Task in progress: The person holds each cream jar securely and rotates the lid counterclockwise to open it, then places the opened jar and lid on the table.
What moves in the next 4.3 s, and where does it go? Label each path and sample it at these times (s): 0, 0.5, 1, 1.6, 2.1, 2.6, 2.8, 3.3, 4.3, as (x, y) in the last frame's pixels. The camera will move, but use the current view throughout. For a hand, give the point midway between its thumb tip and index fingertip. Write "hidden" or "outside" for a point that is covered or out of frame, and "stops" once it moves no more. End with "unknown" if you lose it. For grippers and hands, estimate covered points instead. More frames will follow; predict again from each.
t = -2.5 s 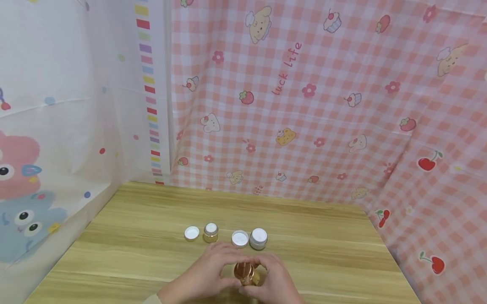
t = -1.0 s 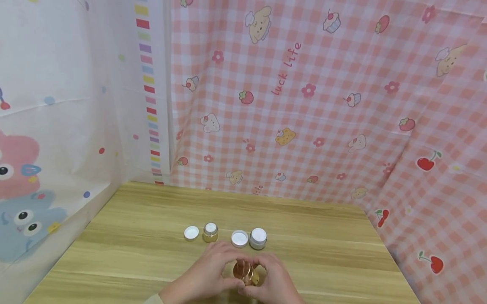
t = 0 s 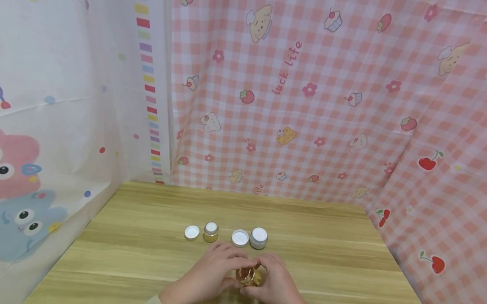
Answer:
shiny gold jar lid: (244, 273) (242, 273) (234, 267) (225, 257) (240, 266) (242, 276) (240, 279) (236, 282) (236, 284)
gold glass jar of pale yellow cream: (255, 278) (254, 277) (250, 274) (253, 272) (267, 271) (266, 276) (264, 282) (260, 286) (260, 287)
left hand: (247, 269) (245, 269) (243, 264) (230, 255) (242, 264) (244, 272) (242, 273) (240, 278) (239, 279)
right hand: (242, 271) (242, 273) (242, 273) (245, 270) (260, 268) (260, 275) (258, 280) (255, 285) (255, 285)

